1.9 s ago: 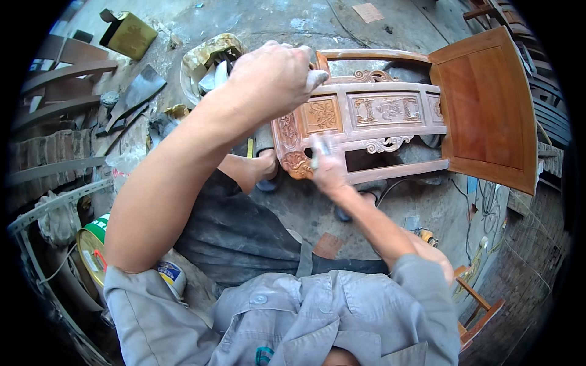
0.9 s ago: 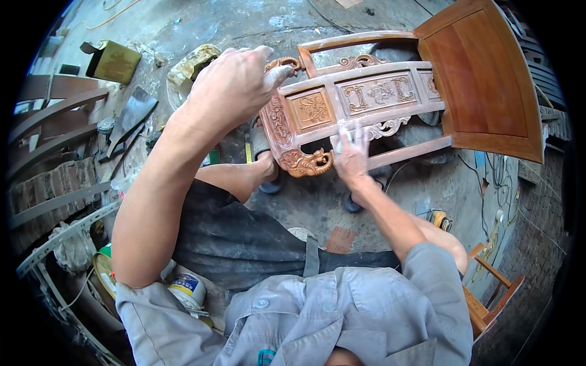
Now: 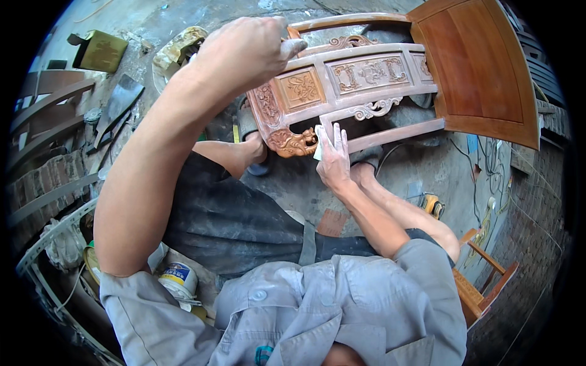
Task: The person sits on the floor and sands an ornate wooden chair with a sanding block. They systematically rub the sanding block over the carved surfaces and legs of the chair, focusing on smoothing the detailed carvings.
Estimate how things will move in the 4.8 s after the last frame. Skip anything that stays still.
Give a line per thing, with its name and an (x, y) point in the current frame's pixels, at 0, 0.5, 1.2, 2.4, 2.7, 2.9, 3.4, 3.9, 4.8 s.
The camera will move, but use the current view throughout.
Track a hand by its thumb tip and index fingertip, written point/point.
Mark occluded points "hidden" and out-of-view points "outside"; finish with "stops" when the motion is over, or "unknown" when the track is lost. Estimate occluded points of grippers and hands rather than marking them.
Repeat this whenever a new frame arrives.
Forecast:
folded white sandpaper: (320, 144) (321, 154) (312, 145) (303, 154) (294, 148) (297, 147) (336, 155) (335, 143) (332, 162)
left hand: (301, 45)/(275, 30) (298, 47)/(279, 34) (302, 49)/(281, 33) (290, 51)/(268, 36) (292, 50)/(270, 34) (301, 53)/(278, 34) (312, 45)/(284, 48) (286, 46)/(272, 49) (286, 47)/(283, 48)
right hand: (324, 156)/(321, 127) (325, 161)/(323, 135) (312, 151)/(316, 129) (307, 157)/(307, 134) (298, 161)/(299, 136) (298, 157)/(300, 133) (342, 154)/(324, 144) (344, 147)/(323, 136) (339, 166)/(325, 144)

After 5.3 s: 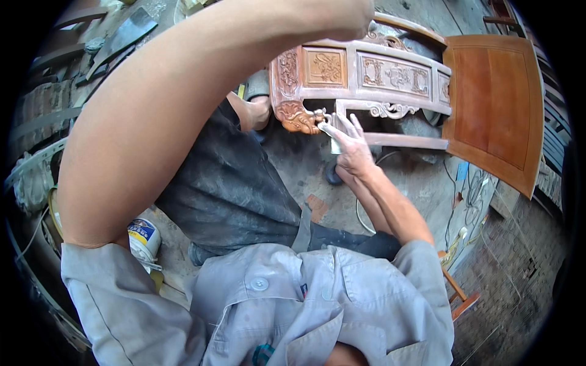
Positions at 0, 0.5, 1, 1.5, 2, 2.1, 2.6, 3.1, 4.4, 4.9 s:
folded white sandpaper: (333, 142) (323, 141) (318, 145) (315, 142) (314, 158) (305, 143) (310, 145) (307, 137) (310, 150) (309, 145)
left hand: (347, 23)/(338, 20) (339, 20)/(319, 20) (341, 23)/(323, 25) (341, 25)/(326, 24) (347, 24)/(331, 23) (344, 30)/(329, 21) (352, 28)/(338, 29) (358, 28)/(342, 29) (346, 29)/(329, 30) (353, 24)/(329, 26)
right hand: (341, 145)/(324, 124) (330, 145)/(314, 127) (324, 147)/(310, 129) (313, 151)/(322, 126) (318, 165)/(315, 136) (314, 152)/(307, 122) (315, 149)/(305, 122) (312, 142)/(309, 116) (316, 156)/(304, 131) (317, 151)/(302, 127)

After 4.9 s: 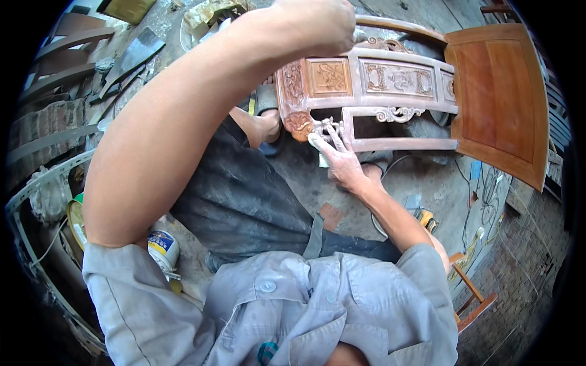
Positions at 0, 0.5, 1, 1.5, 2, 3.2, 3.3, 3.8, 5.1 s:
folded white sandpaper: (321, 155) (321, 162) (303, 156) (320, 162) (302, 153) (314, 149) (304, 142) (313, 91) (283, 129)
left hand: (349, 34)/(328, 38) (342, 38)/(329, 39) (341, 40)/(326, 44) (340, 28)/(319, 33) (341, 45)/(327, 37) (346, 37)/(324, 24) (348, 40)/(320, 30) (296, 76)/(299, 79) (279, 131)/(292, 111)
right hand: (330, 160)/(314, 137) (328, 163)/(310, 148) (310, 158)/(289, 142) (327, 166)/(308, 150) (312, 158)/(295, 138) (318, 156)/(313, 131) (302, 152)/(308, 125) (309, 91)/(358, 62) (297, 125)/(297, 126)

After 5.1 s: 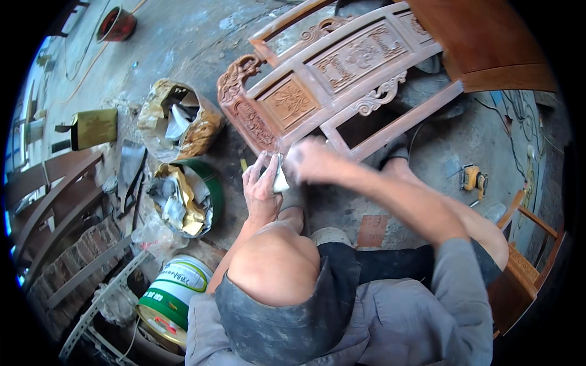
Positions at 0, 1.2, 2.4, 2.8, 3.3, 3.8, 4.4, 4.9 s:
folded white sandpaper: (279, 177) (290, 194) (269, 196) (276, 201) (279, 192) (285, 178) (287, 183) (279, 196)
left hand: (278, 179)/(277, 156) (292, 198)/(296, 174) (267, 196)/(272, 176) (292, 200)/(285, 173) (276, 193)/(280, 168) (277, 181)/(291, 155) (283, 188)/(290, 161) (273, 196)/(284, 172)
right hand: (290, 166)/(292, 165) (399, 36)/(408, 26) (400, 35)/(409, 25) (405, 37)/(413, 27) (400, 37)/(408, 27) (402, 35)/(410, 24) (399, 35)/(407, 24) (400, 32)/(410, 19)

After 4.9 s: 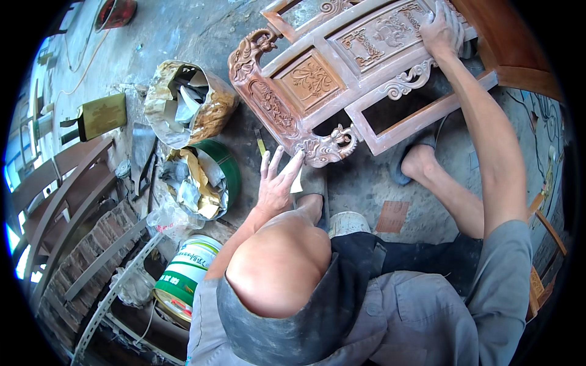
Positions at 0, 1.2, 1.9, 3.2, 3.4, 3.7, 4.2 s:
folded white sandpaper: (297, 179) (292, 146) (256, 89) (303, 162) (295, 148) (293, 145) (294, 163)
left hand: (290, 179)/(303, 155) (291, 158)/(289, 131) (262, 101)/(244, 80) (299, 166)/(288, 141) (294, 159)/(285, 132) (296, 161)/(293, 133) (292, 171)/(292, 143)

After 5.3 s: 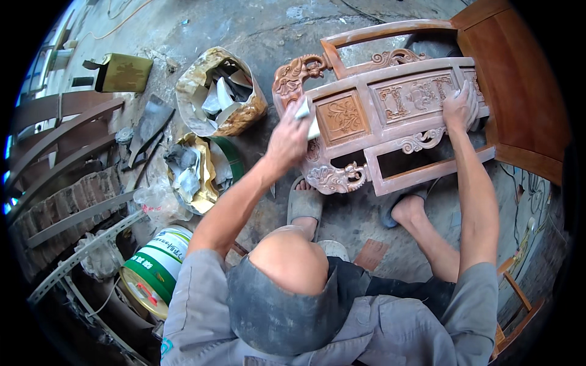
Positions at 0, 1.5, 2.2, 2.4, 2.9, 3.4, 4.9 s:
folded white sandpaper: (309, 119) (320, 196) (293, 174) (294, 173) (301, 178) (312, 169) (305, 182)
left hand: (303, 131)/(312, 110) (308, 202)/(329, 184) (293, 175)/(305, 155) (286, 173)/(307, 156) (297, 181)/(313, 161) (309, 169)/(318, 147) (307, 178)/(311, 160)

